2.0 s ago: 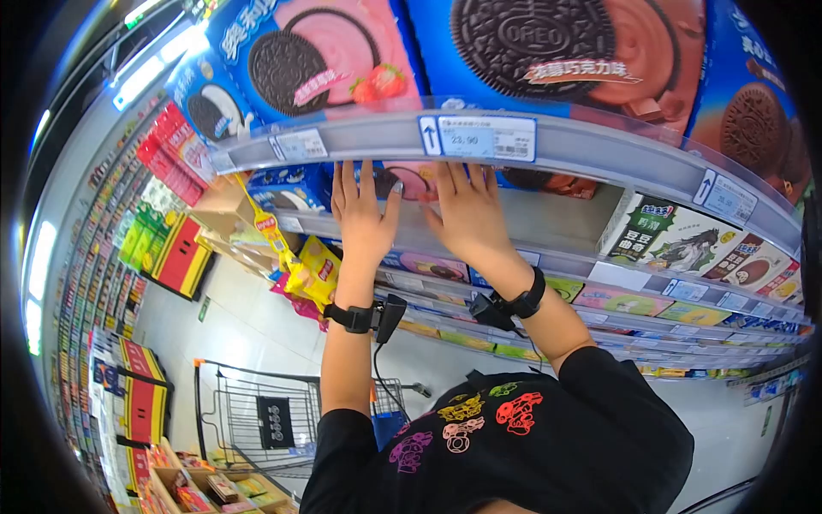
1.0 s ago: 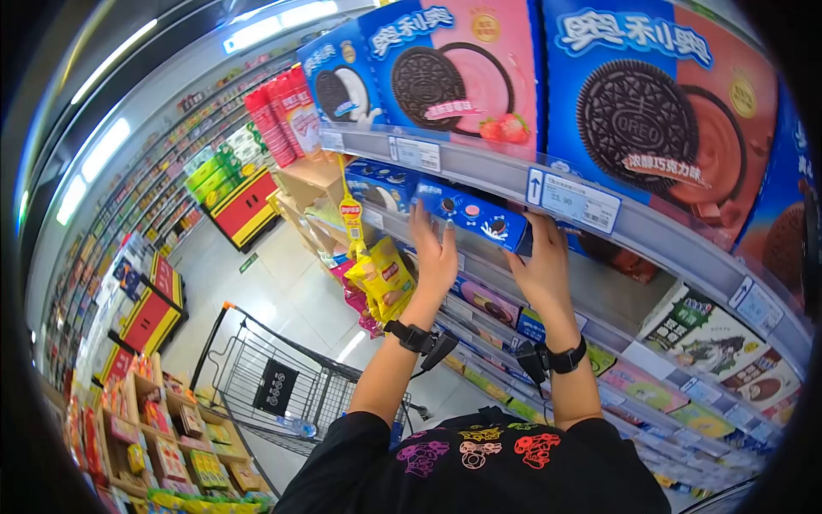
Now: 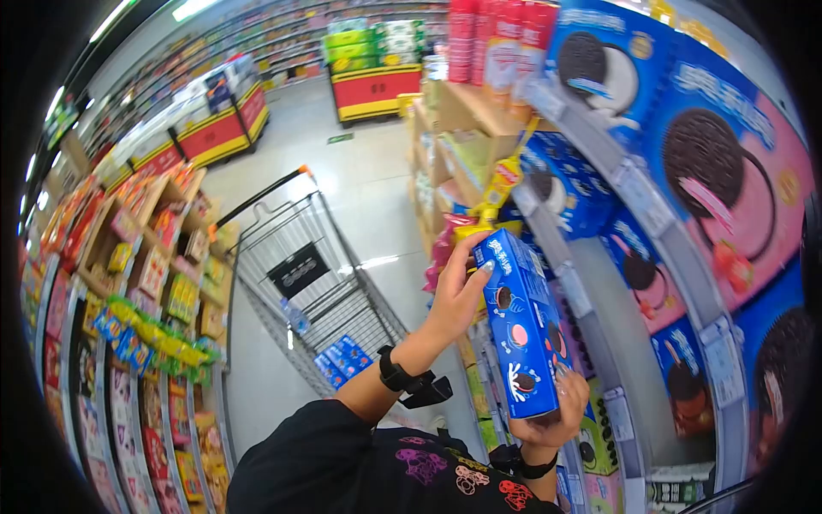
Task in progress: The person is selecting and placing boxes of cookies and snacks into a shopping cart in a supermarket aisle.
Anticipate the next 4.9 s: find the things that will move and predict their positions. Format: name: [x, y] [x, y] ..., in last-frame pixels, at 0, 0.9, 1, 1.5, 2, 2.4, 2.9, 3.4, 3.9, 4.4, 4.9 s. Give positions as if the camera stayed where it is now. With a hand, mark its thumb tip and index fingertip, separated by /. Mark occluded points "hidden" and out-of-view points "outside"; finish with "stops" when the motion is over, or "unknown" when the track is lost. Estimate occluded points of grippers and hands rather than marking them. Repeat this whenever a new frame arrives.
blue and pink strawberry Oreo box: [520, 321] [258, 285] [250, 284] [299, 290] [350, 314] [367, 322] [377, 341] stops
left hand: [488, 270]/[489, 236] [212, 261]/[209, 253] [209, 257]/[206, 249] [256, 260]/[254, 252] [324, 292]/[320, 286] [350, 306]/[341, 301] [362, 325]/[352, 319] [362, 339]/[354, 328] [357, 357]/[357, 341] [427, 314]/[440, 302] [575, 299]/[589, 271]
right hand: [519, 404]/[556, 386] [255, 321]/[269, 289] [237, 320]/[247, 292] [304, 328]/[311, 306] [356, 329]/[362, 310] [380, 333]/[382, 317] [384, 354]/[390, 340] [384, 360]/[390, 351] [346, 328]/[348, 320] [483, 317]/[486, 305] [653, 291]/[667, 274]

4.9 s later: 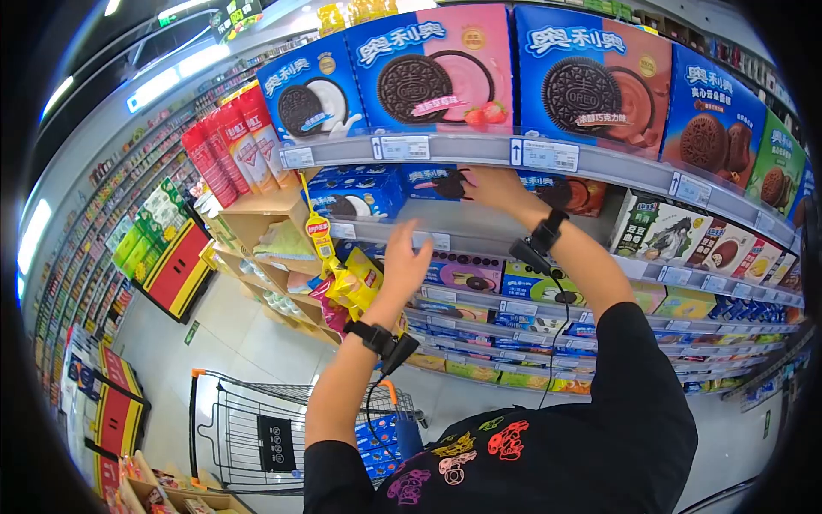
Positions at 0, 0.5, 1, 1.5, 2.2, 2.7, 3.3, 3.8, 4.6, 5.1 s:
blue and pink strawberry Oreo box: [447, 184] [445, 188] [438, 191] [429, 193] [428, 191] [431, 185] [432, 190] [422, 250] [347, 436] [357, 430]
left hand: [428, 240]/[417, 218] [422, 204]/[410, 171] [427, 187]/[419, 155] [435, 190]/[427, 158] [432, 194]/[437, 161] [441, 196]/[448, 159] [439, 205]/[441, 162] [394, 256]/[396, 230] [324, 449]/[314, 433] [332, 434]/[328, 423]
right hand: [466, 183]/[463, 165] [467, 174]/[469, 180] [474, 174]/[472, 175] [473, 167]/[469, 170] [460, 156]/[453, 160] [452, 158]/[446, 160] [470, 190]/[463, 173] [428, 245]/[439, 236] [346, 441]/[327, 428] [355, 430]/[339, 415]

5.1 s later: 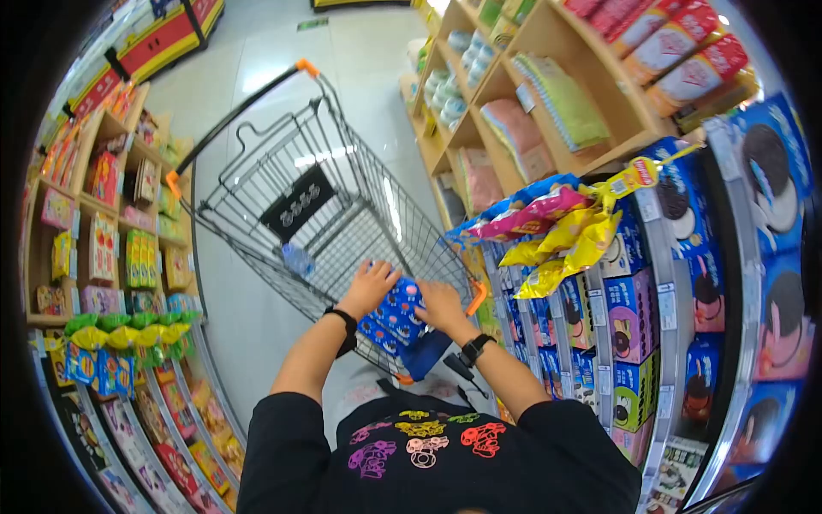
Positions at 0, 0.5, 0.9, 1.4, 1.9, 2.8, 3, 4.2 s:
blue and pink strawberry Oreo box: [403, 296] [401, 269] [407, 261] [413, 278] [424, 288] stops
left hand: [387, 284]/[397, 271] [382, 278]/[388, 249] [397, 275]/[399, 244] [426, 314]/[423, 287] [418, 336]/[413, 321] [605, 298]/[615, 287] [649, 314]/[660, 306] [701, 370]/[716, 359]
right hand: [416, 309]/[419, 280] [418, 284]/[419, 259] [422, 279]/[429, 256] [428, 302]/[432, 283] [431, 313]/[432, 311] [626, 337]/[631, 329] [682, 353]/[689, 346] [700, 397]/[713, 390]

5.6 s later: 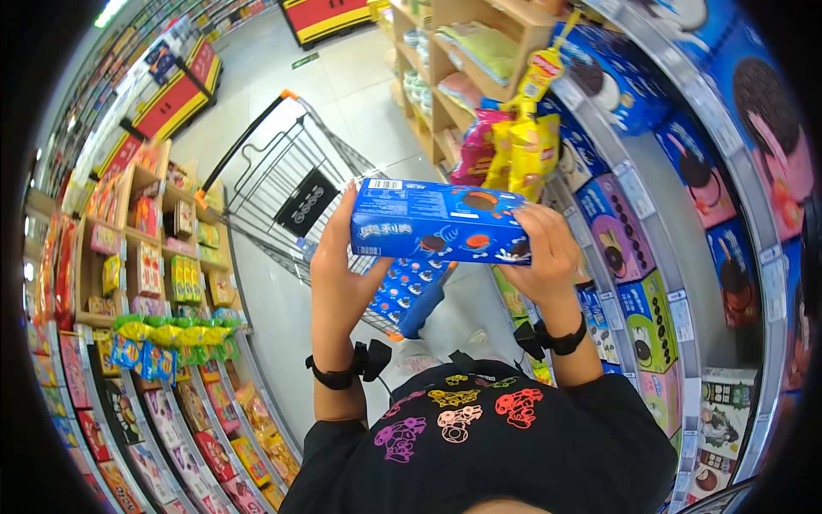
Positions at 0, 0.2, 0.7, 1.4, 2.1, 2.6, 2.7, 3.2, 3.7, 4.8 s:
blue and brown chocolate Oreo box: [441, 224] [366, 225] [371, 249] [369, 295] [377, 305] [369, 301] [368, 301] [382, 312] stops
left hand: [385, 253]/[350, 186] [335, 248]/[293, 196] [350, 252]/[344, 247] [357, 275]/[352, 274] [367, 299]/[360, 289] [368, 302]/[369, 294] [369, 299]/[365, 292] [377, 287]/[375, 281] [558, 190]/[561, 172] [608, 120]/[629, 75]
right hand: [500, 247]/[519, 213] [418, 244]/[421, 204] [388, 263]/[393, 238] [383, 300]/[386, 278] [390, 323]/[394, 305] [387, 321]/[394, 305] [388, 318]/[395, 305] [385, 282]/[388, 270] [614, 231]/[627, 216] [633, 120]/[657, 104]

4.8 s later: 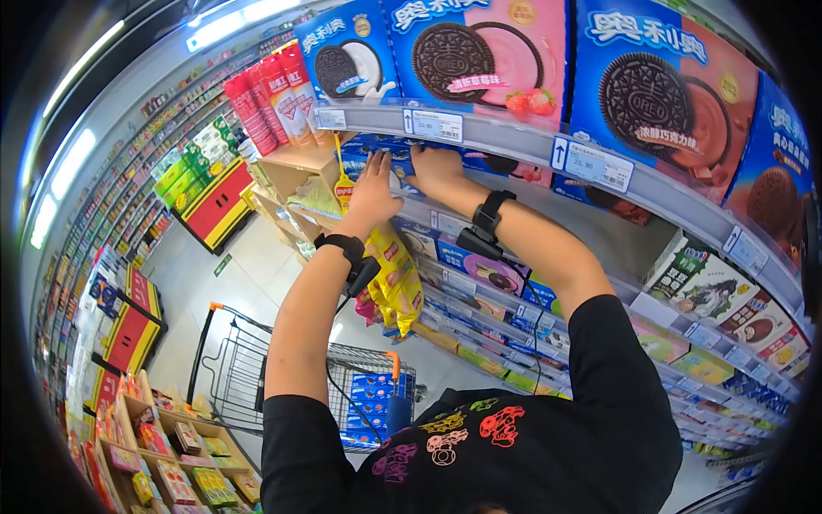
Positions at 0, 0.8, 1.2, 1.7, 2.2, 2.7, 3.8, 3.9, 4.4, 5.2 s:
blue original Oreo box: [392, 170] [392, 168] [403, 168] [433, 175] [409, 250] [326, 370] [361, 420] [362, 420] [364, 424] [370, 423]
left hand: [396, 198]/[386, 153] [416, 204]/[404, 158] [404, 194]/[391, 151] [416, 196]/[419, 150] [387, 241]/[392, 227] [315, 379]/[309, 359] [352, 430]/[350, 418] [354, 431]/[351, 419] [364, 439]/[355, 417] [369, 344]/[371, 327]
right hand: [409, 182]/[420, 151] [422, 182]/[434, 137] [425, 185]/[446, 153] [454, 199]/[467, 164] [438, 304]/[443, 282] [348, 391]/[337, 364] [377, 433]/[373, 416] [379, 433]/[368, 410] [380, 434]/[377, 421] [374, 344]/[370, 339]

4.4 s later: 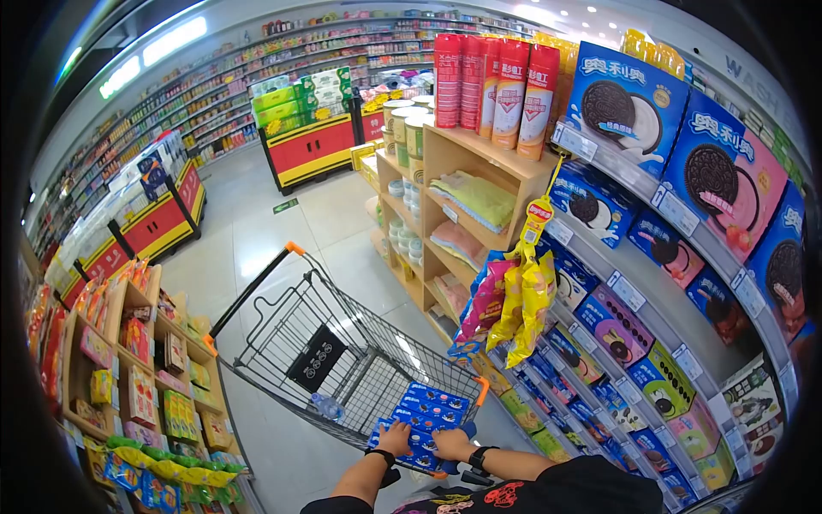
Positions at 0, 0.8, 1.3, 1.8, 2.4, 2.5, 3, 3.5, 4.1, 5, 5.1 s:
blue original Oreo box: [588, 208] [588, 208] [588, 208] [597, 211] [594, 208] [593, 206] [589, 206] [598, 208] [633, 263] [621, 355] [601, 361]
left hand: [410, 452]/[408, 427] [492, 366]/[498, 351] [623, 264]/[629, 247] [596, 237]/[597, 206] [611, 240]/[619, 197] [610, 241]/[619, 199] [599, 246]/[612, 205] [599, 240]/[615, 196] [619, 257]/[637, 241] [606, 355]/[629, 336] [585, 364]/[608, 343]
right hand: [436, 454]/[438, 440] [516, 372]/[510, 365] [647, 259]/[646, 246] [623, 236]/[636, 200] [626, 228]/[637, 202] [626, 233]/[636, 209] [607, 227]/[623, 187] [621, 239]/[633, 211] [654, 296]/[661, 277] [643, 401]/[662, 371] [626, 405]/[644, 374]

